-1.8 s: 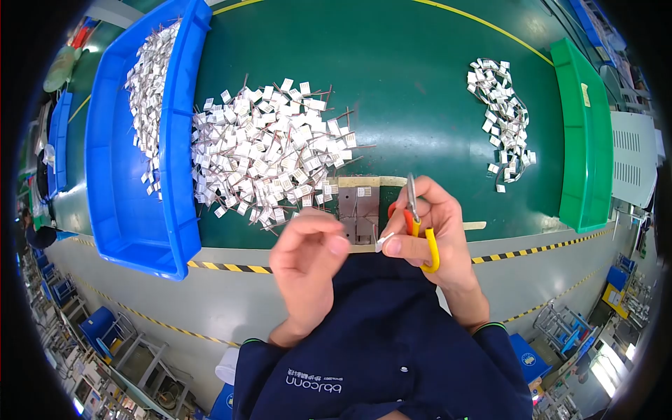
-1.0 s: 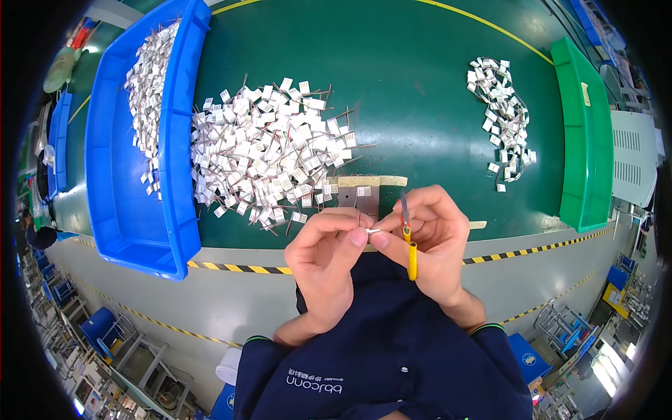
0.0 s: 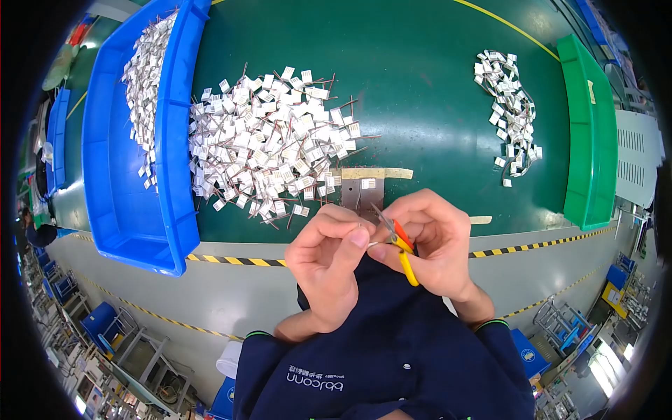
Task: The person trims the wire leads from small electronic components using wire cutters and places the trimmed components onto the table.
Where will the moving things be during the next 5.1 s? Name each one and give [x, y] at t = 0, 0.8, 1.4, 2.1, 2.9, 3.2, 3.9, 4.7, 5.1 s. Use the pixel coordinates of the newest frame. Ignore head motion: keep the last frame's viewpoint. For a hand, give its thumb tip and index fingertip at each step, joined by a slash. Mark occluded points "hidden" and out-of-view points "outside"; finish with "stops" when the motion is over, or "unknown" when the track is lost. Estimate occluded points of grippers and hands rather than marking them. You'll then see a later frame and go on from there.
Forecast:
scissors with yellow and red handles: [399, 241] [417, 250] [411, 248] [421, 228] [437, 206] [434, 205] [420, 200] [443, 198] [447, 202]
white component with wire lead: [372, 244] [368, 260] [364, 261] [361, 257] hidden hidden hidden hidden hidden
white component with wire lead: [368, 184] [368, 184] [368, 184] [368, 184] [368, 184] [368, 184] [366, 183] [417, 211] [412, 214]
left hand: [358, 232]/[359, 236] [364, 243]/[354, 253] [362, 241]/[356, 246] [359, 236]/[353, 241] [345, 213]/[321, 187] [347, 216]/[345, 202] [342, 200]/[341, 191] [403, 216]/[408, 208] [394, 224]/[392, 219]
right hand: [378, 248]/[387, 214] [413, 253]/[399, 242] [410, 250]/[396, 238] [413, 231]/[402, 215] [425, 208]/[422, 198] [420, 206]/[417, 196] [411, 206]/[411, 189] [426, 213]/[428, 181] [420, 218]/[430, 181]

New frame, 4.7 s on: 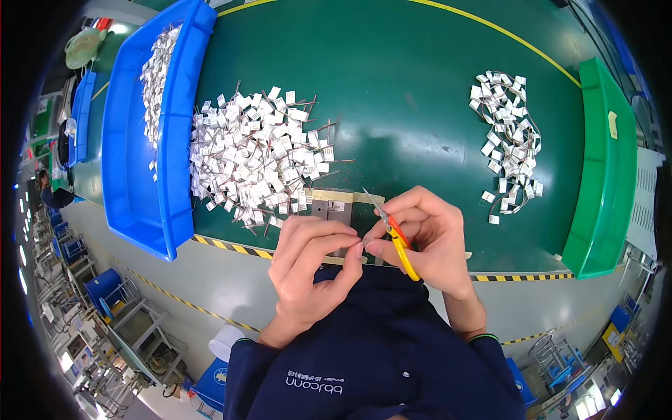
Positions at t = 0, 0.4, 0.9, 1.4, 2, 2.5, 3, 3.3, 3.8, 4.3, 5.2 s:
scissors with yellow and red handles: [395, 233] [399, 237] [377, 235] [350, 220] [335, 229] [337, 243] [350, 254] [347, 262] [343, 262] [352, 255] [501, 170]
white component with wire lead: [364, 243] [360, 244] [353, 266] [321, 223] [305, 227] [306, 240] [301, 259] [301, 262] [298, 263] [297, 264] hidden
left hand: [353, 243]/[353, 239] [345, 250]/[337, 246] [351, 268]/[347, 254] [315, 231]/[309, 216] [297, 230]/[293, 219] [301, 232]/[297, 230] [298, 243]/[294, 244] [300, 246]/[296, 253] [299, 245]/[295, 248] [298, 245]/[296, 249] [297, 242]/[275, 252]
right hand: [375, 245]/[382, 214] [369, 249]/[384, 214] [357, 261]/[357, 225] [322, 230]/[346, 199] [305, 238]/[328, 204] [310, 251]/[328, 215] [338, 267]/[336, 237] [338, 262]/[335, 251] [337, 267]/[330, 252] [350, 260]/[339, 242] [494, 168]/[514, 148]

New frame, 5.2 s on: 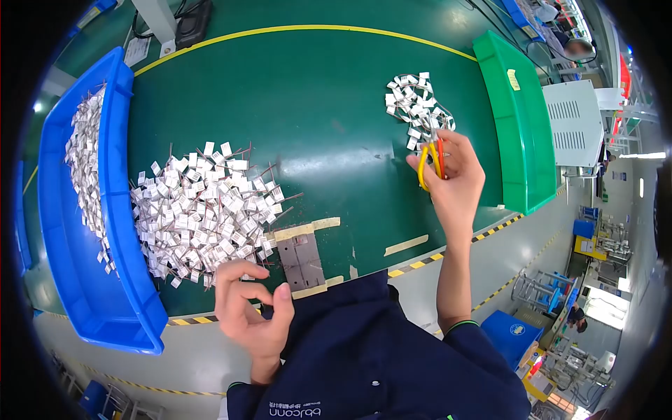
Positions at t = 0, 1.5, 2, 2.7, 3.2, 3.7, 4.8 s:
scissors with yellow and red handles: [432, 157] [359, 246] [330, 256] [311, 232] [309, 228] [315, 227] [343, 261]
white component with wire lead: [423, 147] [330, 264] [311, 272] [296, 242] stops
left hand: [283, 284]/[267, 301] [325, 279]/[318, 268] [303, 283]/[298, 277] [288, 263]/[286, 259] [289, 265]/[287, 265] [296, 279]/[293, 283] [296, 283]/[292, 291]
right hand: [424, 158]/[437, 136] [341, 256]/[344, 227] [320, 272]/[317, 242] [310, 237]/[304, 216] [307, 236]/[298, 213] [312, 244]/[308, 216] [341, 263]/[338, 260]

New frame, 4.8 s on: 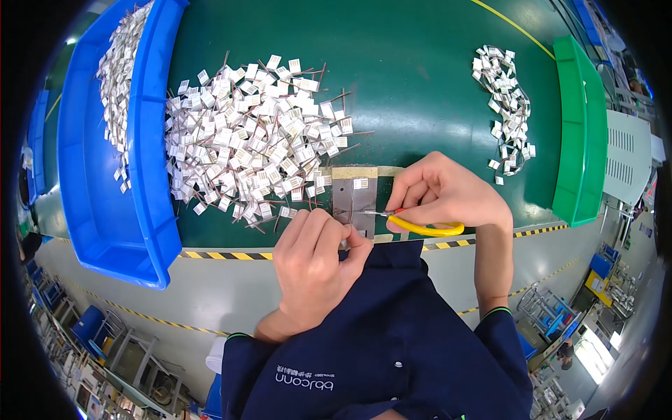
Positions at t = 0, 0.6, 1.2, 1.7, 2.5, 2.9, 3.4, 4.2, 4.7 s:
scissors with yellow and red handles: [404, 218] [398, 220] [409, 222] [397, 215] [411, 208] [407, 211] [401, 225] [414, 243] [414, 251]
white component with wire lead: hidden hidden [354, 226] [372, 217] [372, 213] [370, 215] [367, 224] [363, 259] [365, 263]
left hand: [344, 232]/[340, 240] [344, 233]/[340, 241] [347, 229]/[344, 226] [365, 222]/[361, 214] [360, 221]/[359, 208] [363, 220]/[361, 211] [361, 220]/[360, 216] [361, 237]/[354, 242] [364, 243]/[357, 246]
right hand: [402, 220]/[398, 215] [394, 224]/[392, 219] [405, 231]/[407, 221] [371, 240]/[383, 192] [380, 225]/[396, 183] [375, 226]/[392, 183] [374, 237]/[387, 196] [402, 260]/[394, 232] [405, 256]/[395, 244]

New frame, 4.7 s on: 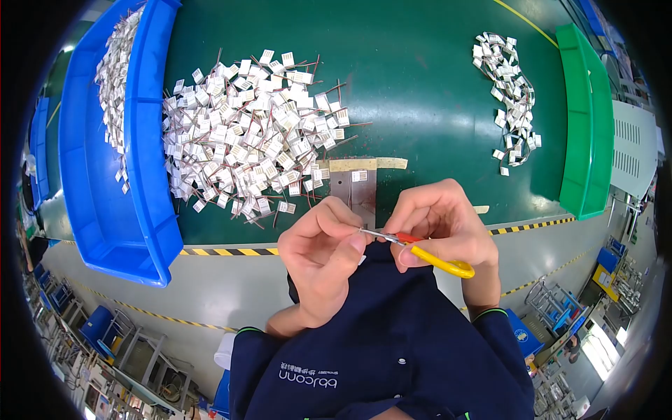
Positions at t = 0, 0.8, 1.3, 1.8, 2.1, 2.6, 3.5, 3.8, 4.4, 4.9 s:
scissors with yellow and red handles: [414, 246] [409, 242] [418, 210] [411, 205] [405, 186] [406, 197] [411, 214] [406, 211] [414, 211] [404, 228]
white component with wire lead: [359, 176] [359, 176] [359, 176] [360, 176] [376, 193] [378, 207] [380, 246] [374, 228] [376, 219] [371, 228]
left hand: [360, 238]/[354, 241] [354, 237]/[348, 242] [331, 209]/[310, 181] [336, 201]/[335, 197] [344, 213]/[345, 209] [358, 222]/[358, 218] [373, 243]/[376, 230] [365, 232]/[361, 223] [365, 227]/[362, 214] [359, 223]/[358, 219]
right hand: [404, 251]/[394, 239] [405, 244]/[394, 232] [410, 211]/[400, 196] [403, 207]/[400, 190] [390, 198]/[398, 167] [384, 211]/[393, 180] [386, 236]/[389, 205] [382, 223]/[390, 194] [382, 231]/[398, 190] [372, 239]/[388, 198]

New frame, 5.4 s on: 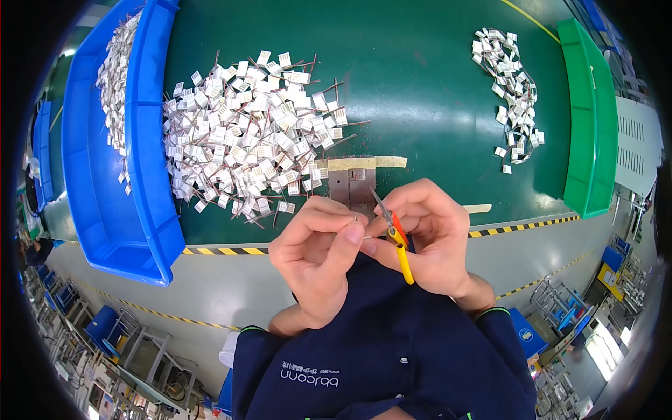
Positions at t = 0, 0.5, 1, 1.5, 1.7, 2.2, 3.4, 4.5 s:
scissors with yellow and red handles: [396, 235] [419, 246] [418, 252] [414, 250] [433, 231] [481, 184] [568, 171] [493, 216]
white component with wire lead: [364, 237] [364, 260] [364, 259] [360, 258] [362, 254] hidden hidden hidden
wire with two white ends: hidden hidden hidden hidden hidden hidden [534, 147] [448, 194]
left hand: [354, 226]/[351, 226] [360, 244]/[355, 244] [362, 244]/[357, 246] [361, 243]/[348, 249] [362, 241]/[351, 247] [284, 190]/[243, 165] [422, 316]/[424, 313] [395, 320]/[401, 316]
right hand: [369, 244]/[381, 207] [406, 253]/[400, 238] [408, 257]/[400, 243] [408, 256]/[402, 241] [422, 240]/[416, 220] [468, 182]/[481, 161] [565, 167]/[570, 141] [483, 215]/[496, 188]

